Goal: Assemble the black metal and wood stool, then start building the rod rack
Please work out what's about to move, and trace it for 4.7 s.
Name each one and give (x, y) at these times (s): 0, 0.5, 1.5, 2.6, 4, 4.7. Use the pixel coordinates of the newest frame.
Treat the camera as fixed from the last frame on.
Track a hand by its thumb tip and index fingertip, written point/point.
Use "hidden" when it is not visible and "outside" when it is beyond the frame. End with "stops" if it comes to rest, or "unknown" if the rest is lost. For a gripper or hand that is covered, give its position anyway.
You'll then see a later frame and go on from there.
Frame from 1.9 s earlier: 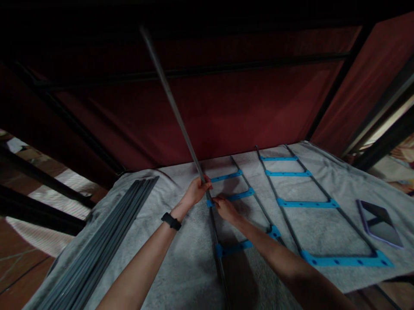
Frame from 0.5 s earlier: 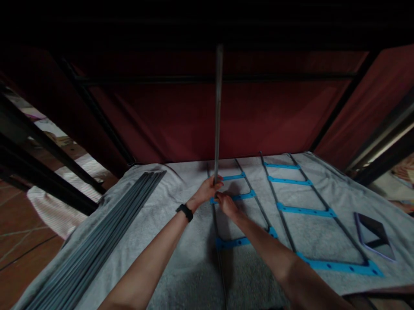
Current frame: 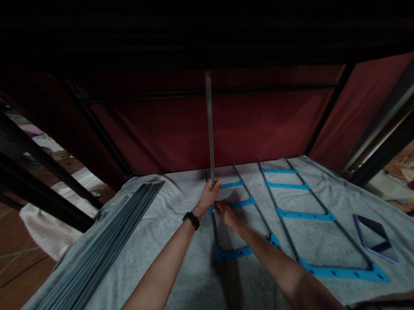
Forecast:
gray metal rod: hidden hidden hidden (155, 197) (177, 133) (188, 138)
left hand: (222, 181)/(220, 188) (224, 180)/(221, 184) (130, 243)/(134, 239) (165, 189)/(160, 197) (209, 161)/(206, 169) (212, 160)/(210, 170)
right hand: (213, 208)/(212, 209) (215, 209)/(212, 207) (241, 238)/(233, 231) (238, 234)/(232, 231) (234, 233)/(230, 225) (235, 236)/(230, 226)

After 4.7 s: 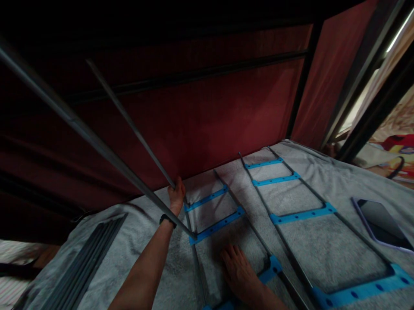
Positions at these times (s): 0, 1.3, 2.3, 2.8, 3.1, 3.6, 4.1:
gray metal rod: (126, 172) (126, 172) (44, 251) (121, 272) (155, 283) (187, 257) (187, 257)
gray metal rod: (149, 151) (167, 157) (119, 180) (154, 208) (172, 222) (185, 220) (185, 220)
ladder-like rack side with blue brackets: (249, 288) (249, 288) (247, 276) (277, 266) (305, 277) (321, 285) (317, 279)
left hand: (180, 177)/(179, 190) (183, 187)/(175, 186) (213, 300)/(207, 281) (257, 286)/(248, 263) unknown
right hand: (229, 267)/(220, 255) (230, 260)/(221, 258) (260, 237)/(265, 239) (282, 219)/(284, 218) (293, 221)/(296, 220) (303, 231)/(306, 229) (302, 225)/(295, 209)

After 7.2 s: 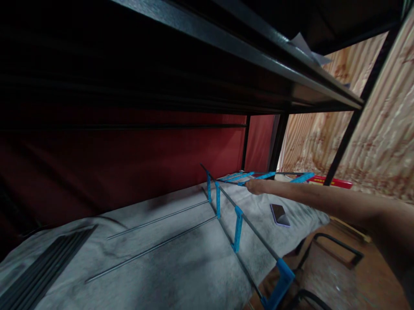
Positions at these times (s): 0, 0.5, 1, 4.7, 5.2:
gray metal rod: (165, 242) (165, 242) (165, 242) (174, 244) (170, 243)
ladder-like rack side with blue brackets: hidden (272, 164) (217, 181) hidden hidden

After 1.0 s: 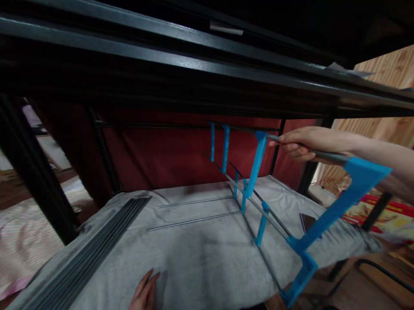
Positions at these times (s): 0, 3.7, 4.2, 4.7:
ladder-like rack side with blue brackets: (257, 164) hidden hidden (113, 270)
right hand: (278, 142)/(271, 148) (182, 230)/(177, 226) (146, 223)/(144, 217) (143, 220)/(143, 220)

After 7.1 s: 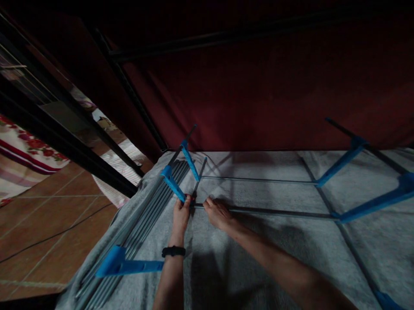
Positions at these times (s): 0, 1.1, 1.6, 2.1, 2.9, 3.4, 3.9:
ladder-like rack side with blue brackets: (133, 266) (145, 267) (157, 224) (153, 219) (154, 221) (159, 223) (162, 232)
left hand: (191, 196)/(190, 198) (199, 181)/(194, 175) (200, 170)/(200, 175) (202, 168)/(200, 173) (202, 171)/(202, 176) (202, 171)/(202, 177) (211, 183)/(203, 178)
right hand: (211, 210)/(205, 210) (226, 182)/(223, 179) (226, 180)/(221, 180) (226, 180)/(221, 180) (227, 182)/(221, 182) (226, 182)/(221, 183) (245, 195)/(241, 185)

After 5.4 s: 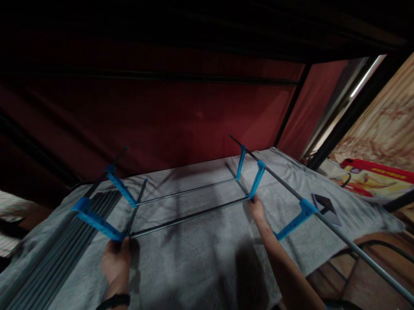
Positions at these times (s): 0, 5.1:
ladder-like rack side with blue brackets: (74, 288) outside
left hand: (128, 238)/(124, 243) outside
right hand: (250, 202)/(248, 197) (285, 230)/(281, 225)

